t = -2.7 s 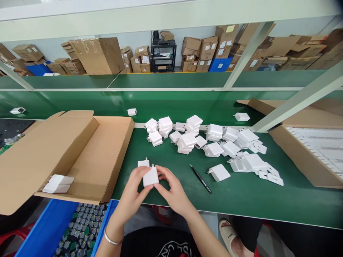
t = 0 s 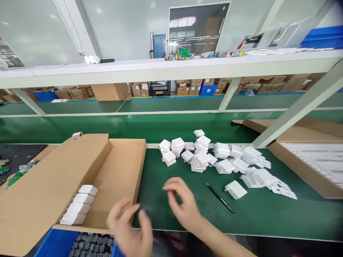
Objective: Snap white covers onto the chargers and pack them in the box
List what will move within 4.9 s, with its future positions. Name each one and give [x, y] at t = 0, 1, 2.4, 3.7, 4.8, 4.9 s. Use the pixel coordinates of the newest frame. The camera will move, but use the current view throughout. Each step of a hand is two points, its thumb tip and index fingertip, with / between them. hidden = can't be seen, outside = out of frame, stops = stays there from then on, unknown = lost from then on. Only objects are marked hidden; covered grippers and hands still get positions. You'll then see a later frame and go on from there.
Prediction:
white charger: hidden [173, 173] [199, 201] [201, 204] [195, 203] [197, 203]
white charger: hidden hidden [146, 136] [146, 136] [169, 125] [165, 138]
white slotted charger cover: hidden [272, 200] [274, 201] [201, 206] [197, 209] [198, 210]
right hand: [172, 193]/[165, 190] [272, 206]/[265, 194] [270, 201]/[270, 200] [206, 200]/[197, 190] [198, 208]/[197, 193] [199, 208]/[197, 193]

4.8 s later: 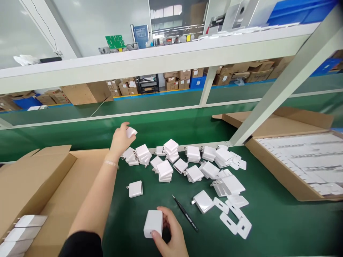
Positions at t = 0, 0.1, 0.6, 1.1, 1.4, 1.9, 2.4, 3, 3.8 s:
white charger: [153, 223] [155, 224] [156, 225] [145, 244] [147, 239] [145, 234] [123, 221] [122, 221] [120, 222]
white charger: [131, 132] [121, 149] [134, 188] [134, 188] [134, 188] [134, 188] [134, 188] [142, 197] [143, 248]
white slotted charger cover: [153, 233] [153, 234] [157, 230] [148, 251] [152, 241] [149, 245] hidden hidden hidden
white slotted charger cover: hidden hidden hidden hidden hidden hidden [226, 227] [216, 236] [166, 221]
left hand: [134, 138]/[130, 126] [128, 151]/[122, 139] [142, 219]/[147, 200] [142, 242]/[152, 235] [141, 236]/[155, 228] [141, 248]/[148, 227] [119, 229]/[124, 214] [145, 203]/[146, 187] [143, 251]/[151, 234]
right hand: [154, 231]/[158, 210] [155, 231]/[157, 211] [158, 224]/[159, 209] [153, 239]/[150, 225] [155, 229]/[151, 221] [146, 245]/[149, 216] [218, 229]/[219, 221] [214, 238]/[213, 237] [175, 222]/[169, 210]

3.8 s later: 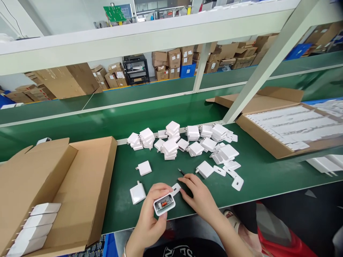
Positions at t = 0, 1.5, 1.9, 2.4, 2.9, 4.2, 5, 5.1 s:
white charger: [144, 168] [144, 168] [144, 168] [144, 168] [144, 168] [144, 168] [153, 169] [157, 170]
white charger: [164, 204] [163, 200] [164, 194] [164, 197] [165, 197] [137, 190] [124, 184] [124, 184]
white slotted charger cover: [175, 189] [163, 202] [167, 201] [167, 205] [167, 205] hidden hidden hidden
left hand: [163, 207]/[168, 194] [160, 199]/[166, 194] [158, 199]/[165, 186] [159, 202]/[166, 192] [159, 200]/[168, 193] [137, 198]/[137, 184] [153, 170]/[153, 163] [159, 174]/[158, 165]
right hand: [183, 189]/[177, 180] [165, 202]/[163, 188] [167, 200]/[166, 187] [167, 198]/[164, 186] [167, 197]/[164, 188] [175, 196]/[169, 187] [232, 182]/[238, 173] [234, 183]/[242, 174]

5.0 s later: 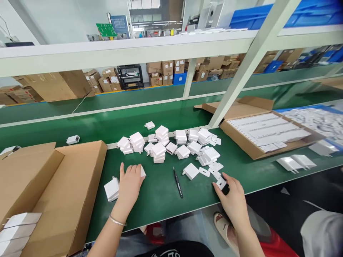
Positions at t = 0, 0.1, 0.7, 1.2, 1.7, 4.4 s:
white charger: [142, 172] [146, 173] [147, 205] [144, 199] [137, 200] hidden
white slotted charger cover: [221, 183] [221, 184] [185, 185] [155, 185] [157, 177] hidden
left hand: [142, 173]/[143, 166] [147, 176]/[147, 167] [153, 208]/[151, 192] [146, 203]/[147, 194] [139, 204]/[141, 195] [122, 137]/[118, 132]
right hand: [215, 182]/[221, 174] [216, 183]/[223, 174] [155, 199]/[151, 191] [158, 191]/[155, 183] [160, 179]/[159, 175] unknown

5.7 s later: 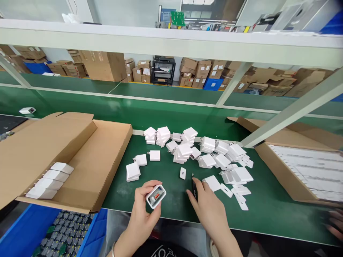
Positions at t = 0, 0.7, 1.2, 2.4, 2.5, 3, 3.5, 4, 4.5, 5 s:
white charger: [156, 196] [159, 200] [165, 209] [165, 209] [166, 209] [164, 204] [166, 205] [154, 188] [154, 191] [160, 195]
white slotted charger cover: [183, 173] [183, 173] [183, 173] [183, 173] [183, 173] [183, 173] [183, 173] [183, 173] [172, 179] [163, 195]
black tweezers: [195, 188] [215, 202] [214, 225] [211, 221] [212, 221] [213, 210] [220, 214] [206, 202] [198, 194] [192, 188]
left hand: [156, 199]/[154, 192] [159, 205]/[159, 194] [164, 213]/[167, 200] [164, 212]/[168, 201] [165, 213]/[168, 201] [163, 210]/[165, 197] [161, 208]/[167, 198] [155, 189]/[154, 181] [146, 188]/[156, 188] [154, 191]/[160, 190]
right hand: [189, 187]/[192, 178] [204, 192]/[202, 186] [193, 216]/[183, 211] [196, 213]/[185, 209] [196, 214]/[185, 210] [200, 205]/[192, 202] [199, 206]/[191, 204] [193, 176]/[191, 176] [174, 184]/[171, 178] [167, 200]/[157, 190]

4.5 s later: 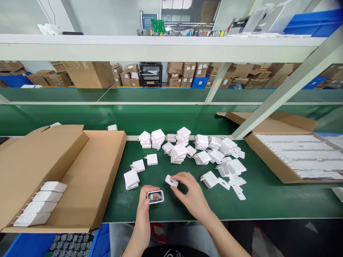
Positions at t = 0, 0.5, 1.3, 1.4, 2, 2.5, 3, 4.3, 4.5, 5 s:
white charger: [132, 185] [132, 185] [132, 185] [132, 185] [132, 185] [132, 185] [132, 185] [138, 189] [95, 161] hidden
white charger: [155, 196] [161, 200] [167, 198] [167, 198] [165, 198] [161, 196] [130, 174] [126, 189] [80, 168] [69, 165]
white charger: [131, 178] [131, 178] [131, 178] [131, 178] [131, 178] [131, 178] [131, 178] [132, 189] [88, 164] hidden
white slotted charger cover: [171, 181] [165, 200] [171, 206] [171, 206] [168, 205] hidden hidden hidden hidden hidden
black tweezers: [197, 191] [191, 186] [191, 186] [191, 186] [191, 186] [191, 186] [191, 186] [191, 186] [191, 186] hidden
left hand: [146, 195]/[157, 193] [155, 197]/[161, 195] [161, 204]/[168, 190] [162, 202]/[170, 192] [159, 200]/[168, 193] [161, 205]/[165, 195] [131, 180]/[122, 168] [122, 194]/[129, 180] [83, 173]/[81, 162] [72, 172]/[65, 161]
right hand: [174, 185]/[171, 180] [169, 204]/[157, 196] [170, 200]/[167, 187] [170, 200]/[167, 188] [167, 197]/[164, 188] [165, 198]/[160, 185] [138, 176]/[138, 170] [136, 191]/[126, 182] [92, 167]/[82, 162] [75, 169]/[68, 159]

